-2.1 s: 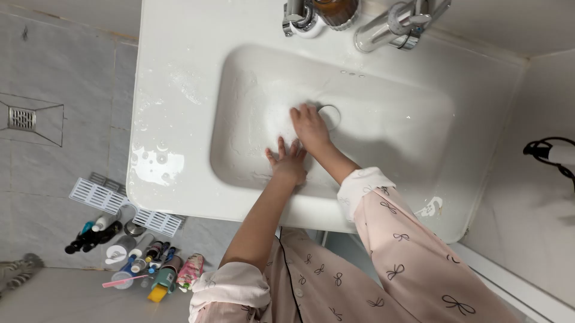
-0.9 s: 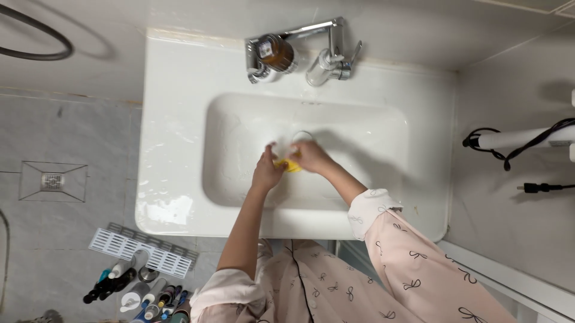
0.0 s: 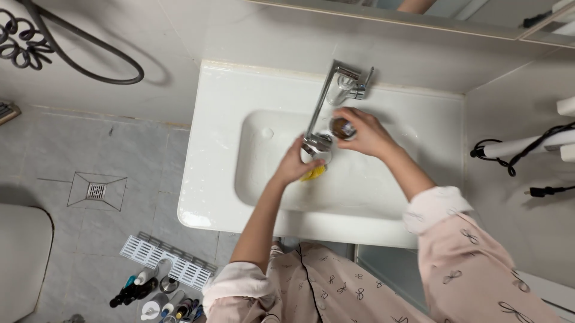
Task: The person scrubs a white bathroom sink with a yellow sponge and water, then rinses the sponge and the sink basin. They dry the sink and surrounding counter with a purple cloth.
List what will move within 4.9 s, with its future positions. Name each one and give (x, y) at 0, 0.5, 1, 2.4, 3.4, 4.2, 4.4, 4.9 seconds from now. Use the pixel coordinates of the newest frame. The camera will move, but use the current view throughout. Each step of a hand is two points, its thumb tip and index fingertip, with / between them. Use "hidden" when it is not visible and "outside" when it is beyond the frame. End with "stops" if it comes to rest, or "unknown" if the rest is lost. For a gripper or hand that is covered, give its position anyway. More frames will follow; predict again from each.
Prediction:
yellow smiley sponge: (314, 173) hidden hidden hidden (313, 181) (347, 169) (340, 172) (313, 161)
chrome swivel faucet spout with brown filter: (319, 141) (335, 150) (327, 152) (330, 153) (328, 156) (328, 156) (328, 156) (337, 154)
left hand: (324, 161)/(306, 131) (344, 169)/(323, 171) (331, 168)/(315, 158) (315, 159)/(327, 164) (316, 189)/(311, 163) (330, 172)/(334, 165) (315, 166)/(323, 166) (330, 168)/(332, 172)
right hand: (340, 143)/(336, 115) (348, 144)/(346, 123) (362, 73)/(362, 90) (353, 147)/(341, 150) (337, 169)/(327, 169) (348, 159)/(346, 161) (340, 161)/(337, 160) (325, 154)/(316, 155)

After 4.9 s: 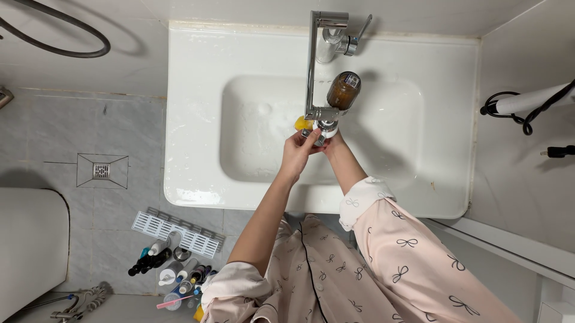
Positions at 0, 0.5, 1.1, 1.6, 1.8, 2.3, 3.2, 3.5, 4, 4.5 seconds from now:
yellow smiley sponge: (304, 124) (311, 97) (322, 98) (312, 82) (319, 90) (323, 104) (380, 122) (449, 150) stops
chrome swivel faucet spout with brown filter: (323, 114) (337, 77) (334, 29) (338, 37) stops
left hand: (317, 131)/(320, 135) (319, 103)/(328, 107) (309, 59)/(325, 67) (275, 98)/(287, 96) (290, 100)/(301, 99) (310, 90)/(320, 87) (315, 79)/(326, 80) (308, 81)/(322, 80) (285, 80)/(306, 66) (315, 96)/(338, 85)
right hand: (317, 115)/(309, 116) (330, 81)/(315, 81) (321, 63)/(317, 61) (333, 55)/(311, 57) (337, 69)/(316, 71) (324, 78)/(322, 81) (371, 113)/(379, 115) (403, 124)/(426, 107) (343, 84)/(328, 73) (369, 104)/(352, 85)

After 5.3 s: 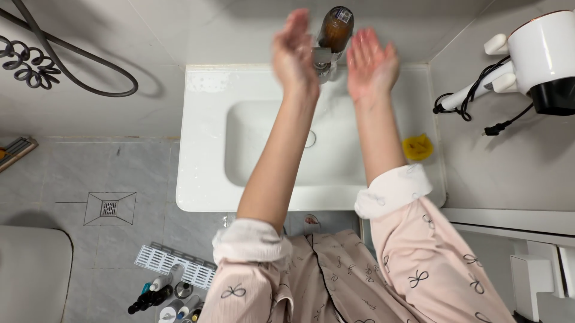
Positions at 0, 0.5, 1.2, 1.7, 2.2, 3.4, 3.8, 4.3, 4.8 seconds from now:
left hand: (278, 34)/(298, 15) (286, 101)/(300, 89) (288, 102)/(303, 89) (302, 81)/(319, 69) (287, 45)/(314, 30) (291, 97)/(306, 83) (316, 105)/(333, 93) outside (292, 109)/(305, 97)
right hand: (390, 46)/(367, 32) (335, 95)/(320, 89) (334, 97)/(320, 89) (350, 80)/(331, 73) (360, 40)/(334, 46) (339, 93)/(327, 85) (360, 106)/(346, 95) outside/(360, 1) (343, 95)/(325, 86)

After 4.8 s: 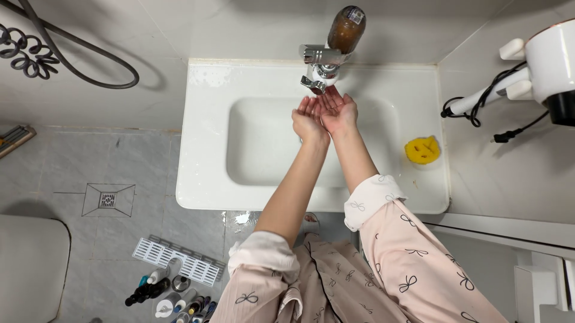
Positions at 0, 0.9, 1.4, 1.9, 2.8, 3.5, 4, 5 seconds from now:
left hand: (294, 110)/(309, 98) (298, 115)/(315, 101) (316, 12)/(324, 19) (310, 73)/(303, 51) (312, 100)/(323, 97) (296, 109)/(309, 97) (306, 108)/(317, 100) (298, 121)/(309, 109)
right hand: (347, 95)/(329, 86) (347, 110)/(333, 98) outside/(332, 10) (330, 104)/(323, 98) (342, 105)/(331, 95) (338, 106)/(329, 103) (352, 104)/(337, 95) (346, 112)/(330, 104)

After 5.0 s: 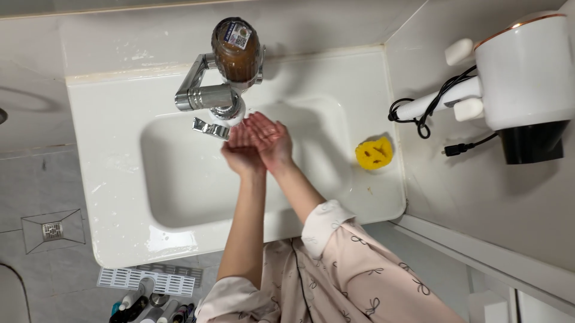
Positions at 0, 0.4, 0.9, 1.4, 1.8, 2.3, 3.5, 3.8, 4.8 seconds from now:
yellow smiley sponge: (374, 153) (374, 153) (374, 153) (374, 153) (374, 153) (269, 151) (289, 164) (240, 140) (256, 157)
left hand: (224, 143)/(236, 124) (234, 123)/(250, 107) (297, 54)/(317, 44) (227, 138)/(235, 131) (230, 118)/(239, 113) (217, 162)/(220, 153) (225, 130)/(234, 128) (225, 167)/(222, 156) (265, 176)/(256, 155)
right hand: (278, 122)/(258, 114) (286, 114)/(270, 101) outside (365, 66)/(383, 56) (276, 134)/(274, 115) (268, 142)/(265, 135) (282, 156)/(286, 150) (244, 128)/(235, 126) (256, 144)/(253, 140)

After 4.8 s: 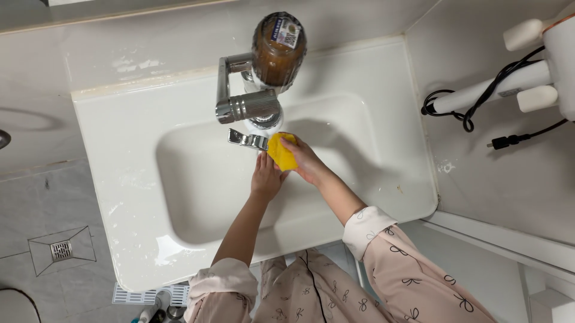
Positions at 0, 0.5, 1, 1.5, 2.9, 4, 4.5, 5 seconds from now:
yellow smiley sponge: (283, 151) (304, 163) (266, 131) (268, 154) (319, 182) (278, 142) (276, 143) (257, 138)
left hand: (287, 171)/(277, 150) (250, 165)/(253, 155) (253, 169)/(260, 170) (291, 161)/(285, 143) (305, 140)/(281, 142) (287, 184)/(273, 157) (270, 157)/(263, 145) (238, 128)/(255, 124)
right hand: (284, 137)/(278, 134) (302, 162)/(305, 152) (271, 122)/(271, 116) (274, 119)/(281, 138) (311, 174)/(311, 158) (277, 120)/(268, 116) (288, 120)/(271, 122) (276, 116)/(260, 117)

